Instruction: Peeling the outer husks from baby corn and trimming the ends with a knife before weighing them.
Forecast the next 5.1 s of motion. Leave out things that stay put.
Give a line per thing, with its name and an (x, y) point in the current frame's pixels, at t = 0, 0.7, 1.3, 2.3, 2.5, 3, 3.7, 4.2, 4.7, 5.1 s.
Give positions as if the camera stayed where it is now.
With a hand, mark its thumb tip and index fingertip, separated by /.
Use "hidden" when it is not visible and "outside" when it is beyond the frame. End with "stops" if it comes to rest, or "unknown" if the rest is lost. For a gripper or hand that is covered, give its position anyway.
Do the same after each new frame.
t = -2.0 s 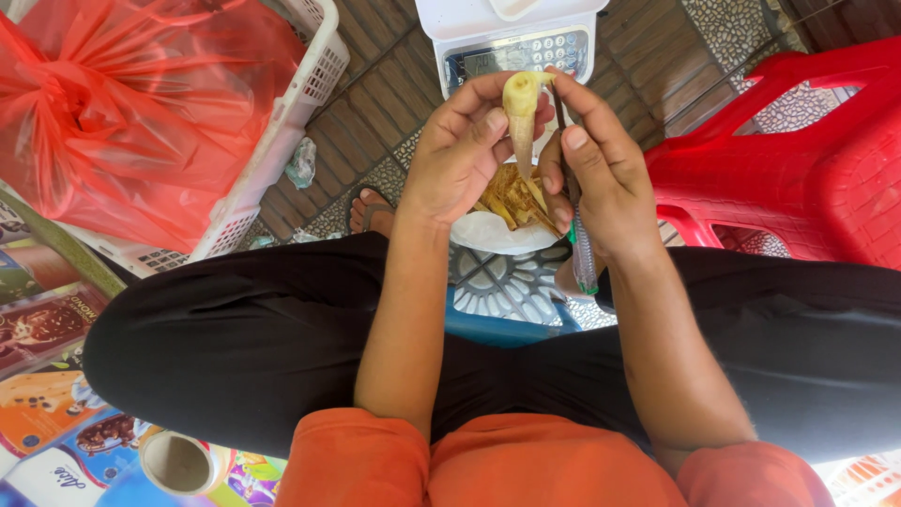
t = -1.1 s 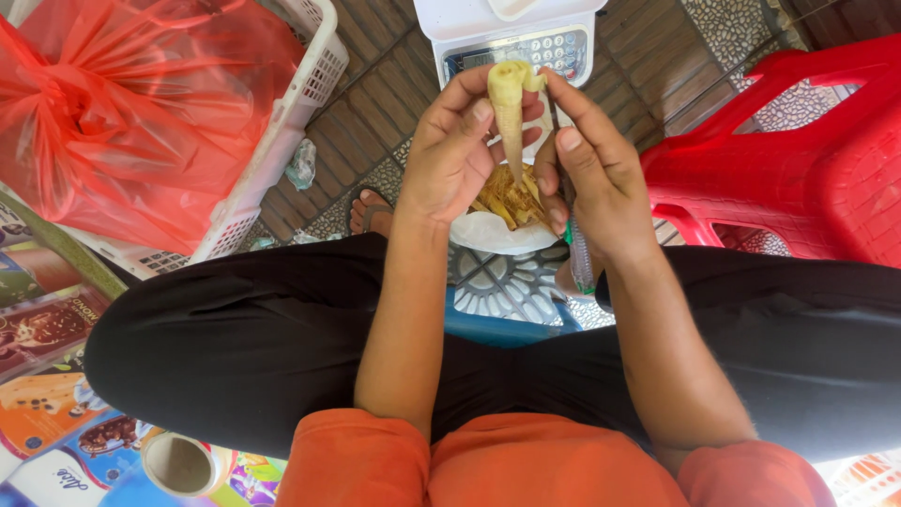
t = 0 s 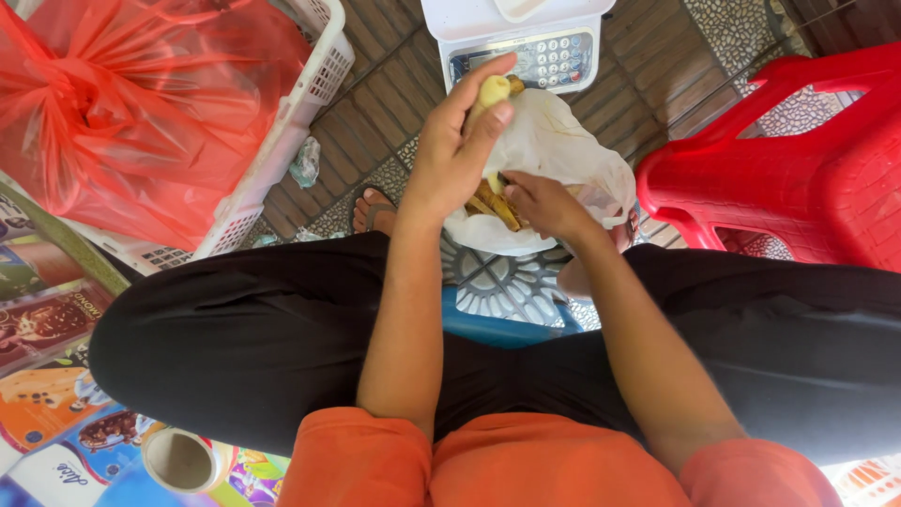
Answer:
baby corn: (489, 104) (500, 122) (534, 122) (533, 140) (537, 132) (536, 131) (466, 100) (526, 125) (523, 106) (491, 85)
left hand: (507, 107)/(512, 61) (493, 93)/(505, 51) (524, 103)/(528, 90) (477, 84)/(498, 81) (498, 100)/(501, 76) (459, 107)/(467, 126) (426, 79)/(466, 67) (496, 101)/(540, 89) (508, 116)/(534, 92) (488, 94)/(499, 77)
right hand: (510, 190)/(498, 170) (533, 133)/(519, 129) (539, 142)/(535, 113) (538, 166)/(535, 132) (527, 167)/(552, 129) (522, 159)/(570, 135) (504, 183)/(519, 202) (546, 147)/(511, 137) (518, 179)/(517, 184) (529, 175)/(514, 156)

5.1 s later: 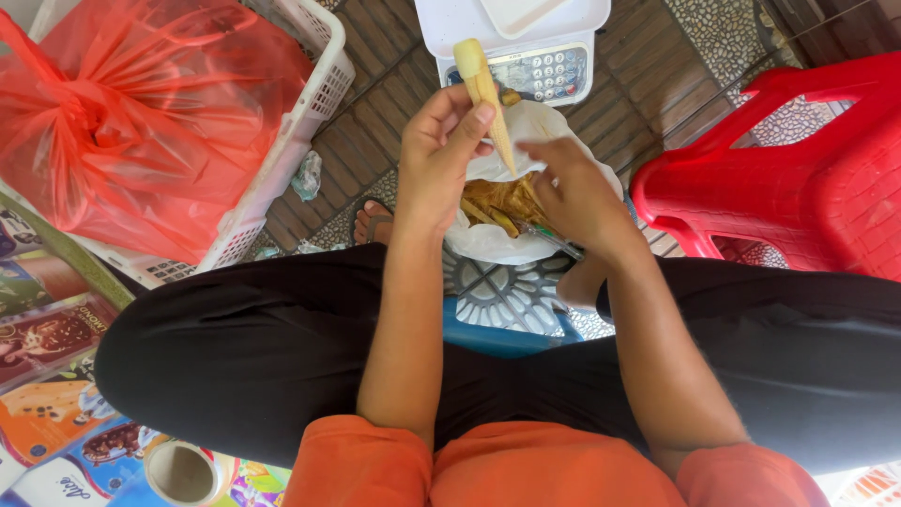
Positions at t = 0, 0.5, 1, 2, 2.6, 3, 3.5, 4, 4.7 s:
baby corn: (487, 101) outside outside outside hidden hidden hidden hidden hidden
small corn stem stub: (508, 97) (508, 97) (508, 97) (537, 72) hidden hidden hidden hidden hidden
left hand: (485, 109)/(496, 93) (508, 118)/(511, 123) (481, 99)/(488, 129) (474, 105)/(463, 110) (489, 131)/(476, 125) (490, 171)/(489, 168) (521, 233)/(495, 185) (513, 186)/(511, 171) (507, 217)/(504, 217)
right hand: (526, 186)/(512, 168) (508, 56)/(509, 55) outside (537, 80)/(543, 73) (527, 188)/(530, 175) (525, 222)/(534, 189) (562, 184)/(566, 153) (568, 185)/(563, 170) (551, 202)/(549, 195)

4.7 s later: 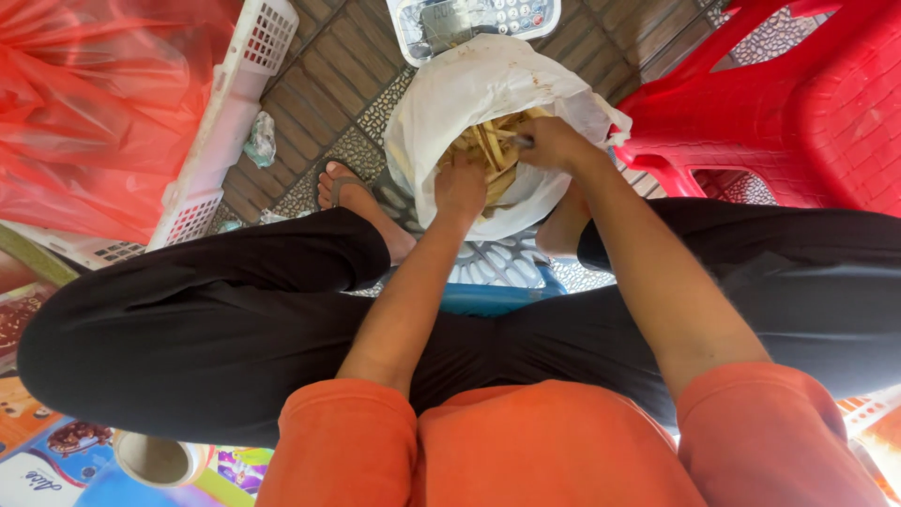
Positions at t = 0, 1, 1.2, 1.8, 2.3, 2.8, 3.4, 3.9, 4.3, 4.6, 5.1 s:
baby corn: hidden (465, 147) (465, 143) (491, 139) (461, 133) (463, 115) (475, 118) (479, 120) (494, 126) (467, 121) (497, 130)
green utility knife: hidden hidden hidden (534, 105) (543, 120) (563, 148) (530, 163) (530, 157) (543, 170) (556, 208) (560, 154)
left hand: (482, 170)/(480, 170) (442, 117)/(446, 115) (439, 113)/(445, 116) (495, 147)/(498, 124) (480, 165)/(479, 138) (483, 120)/(483, 105) (497, 135)/(501, 111) (502, 139)/(503, 116) (513, 149)/(508, 131) (483, 135)/(488, 116) (507, 144)/(507, 106)
right hand: (525, 151)/(524, 143) (483, 200)/(473, 189) (480, 197)/(476, 184) (502, 122)/(505, 105) (514, 110)/(521, 98) (533, 93)/(527, 63) (514, 159)/(508, 98) (510, 150)/(505, 106) (520, 133)/(523, 114) (516, 151)/(521, 138) (528, 115)/(531, 116)

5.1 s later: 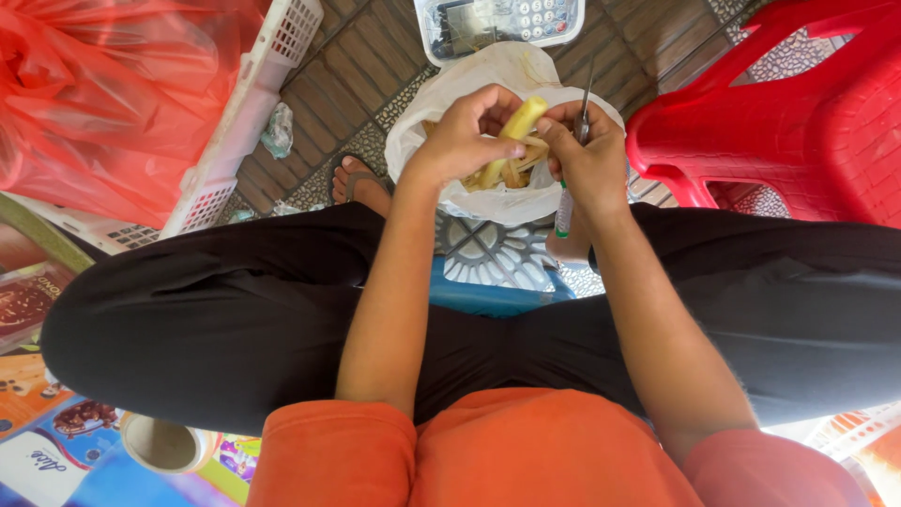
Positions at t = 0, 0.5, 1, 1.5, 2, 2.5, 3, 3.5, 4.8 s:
baby corn: (512, 137) (527, 145) (518, 128) (477, 109) (488, 107) (492, 111) (494, 112) (497, 109) (495, 100)
green utility knife: (574, 162) (586, 154) (581, 153) (569, 171) (552, 177) (542, 185) (538, 187) (539, 182) (539, 178)
thin tan corn husk: hidden hidden (550, 125) (522, 153) (503, 164) stops
left hand: (522, 151)/(524, 113) (531, 152)/(539, 108) (514, 111)/(526, 92) (476, 82)/(498, 76) (483, 99)/(498, 112) (490, 110)/(496, 120) (498, 117)/(501, 109) (506, 124)/(505, 91) (501, 111)/(503, 80)
right hand: (545, 122)/(548, 124) (565, 116)/(567, 121) (583, 109)/(583, 113) (556, 134)/(558, 135) (550, 128)/(531, 96) (529, 136)/(519, 96) (526, 137)/(523, 99) (532, 133)/(533, 95) (532, 130)/(537, 88)

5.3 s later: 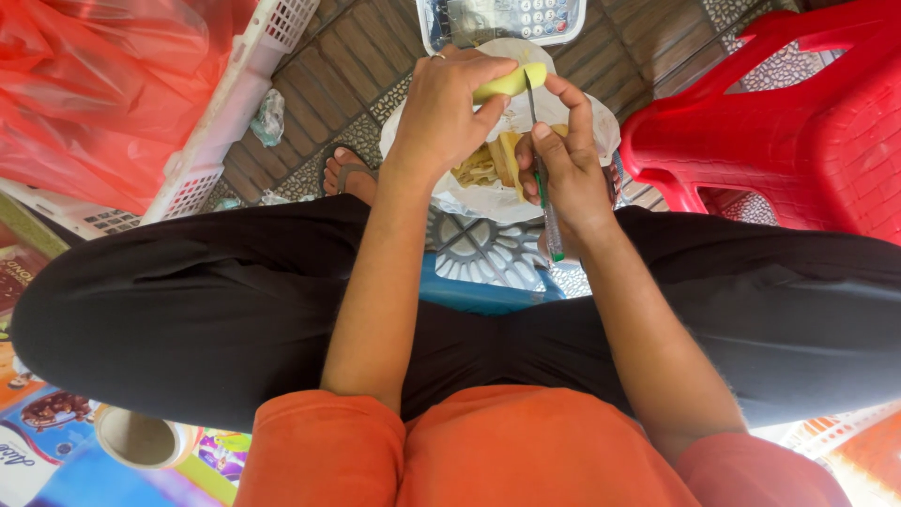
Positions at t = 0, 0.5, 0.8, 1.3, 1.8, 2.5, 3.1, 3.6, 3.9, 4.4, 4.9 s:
baby corn: (504, 83) (509, 78) (476, 59) (514, 81) (489, 55) (518, 78) (483, 60) (523, 94) (526, 97) (530, 101) (533, 104)
green utility knife: (543, 175) (548, 175) (553, 187) (563, 181) (534, 237) (582, 180) (541, 175) (557, 175) stops
yellow-green corn husk: hidden hidden hidden hidden hidden hidden hidden hidden (551, 107) (558, 113) (554, 127)
left hand: (506, 97)/(515, 66) (511, 94)/(518, 63) (492, 75)/(487, 42) (515, 76)/(516, 44) (478, 45)/(484, 13) (507, 73)/(521, 43) (468, 45)/(482, 17) (518, 95)/(522, 51) (520, 96)/(531, 61) (527, 108)/(532, 66) (533, 91)/(529, 59)
right hand: (539, 129)/(547, 85) (542, 125)/(549, 78) (541, 132)/(544, 87) (560, 113)/(556, 64) (505, 170)/(505, 144) (564, 110)/(560, 60) (500, 171)/(506, 153) (530, 111)/(534, 95) (543, 105)/(545, 103) (547, 104)/(551, 85) (525, 119)/(548, 90)

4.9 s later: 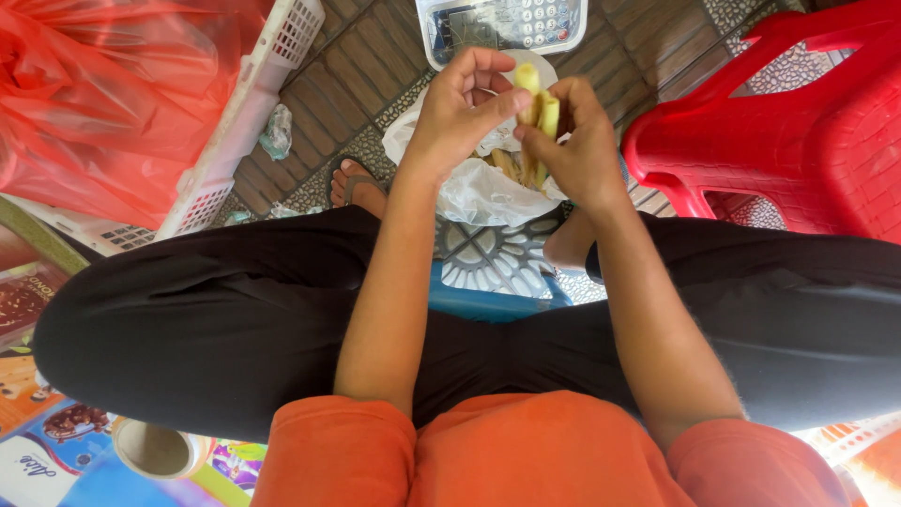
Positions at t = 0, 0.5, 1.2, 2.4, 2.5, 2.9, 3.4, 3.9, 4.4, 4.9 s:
baby corn: (527, 113) (499, 99) (524, 134) (534, 156) (536, 149) (532, 148) (557, 148) (542, 154) (549, 124) (536, 149)
yellow-green corn husk: (546, 134) (548, 132) (498, 193) stops
left hand: (525, 100)/(520, 69) (484, 79)/(490, 44) (517, 99)/(524, 78) (486, 133)/(488, 132) (484, 152)/(480, 139) (534, 126)/(519, 115) (510, 110)/(508, 113) (496, 109)/(494, 116) (547, 181)/(545, 119) (521, 166)/(515, 169)
right hand: (520, 127)/(541, 98) (525, 142)/(531, 134) (533, 115)/(532, 93) (543, 132)/(538, 122) (548, 127)/(539, 118) (544, 120)/(546, 107) (555, 118)/(546, 99) (547, 134)/(536, 105) (566, 108)/(576, 87) (539, 129)/(557, 106)

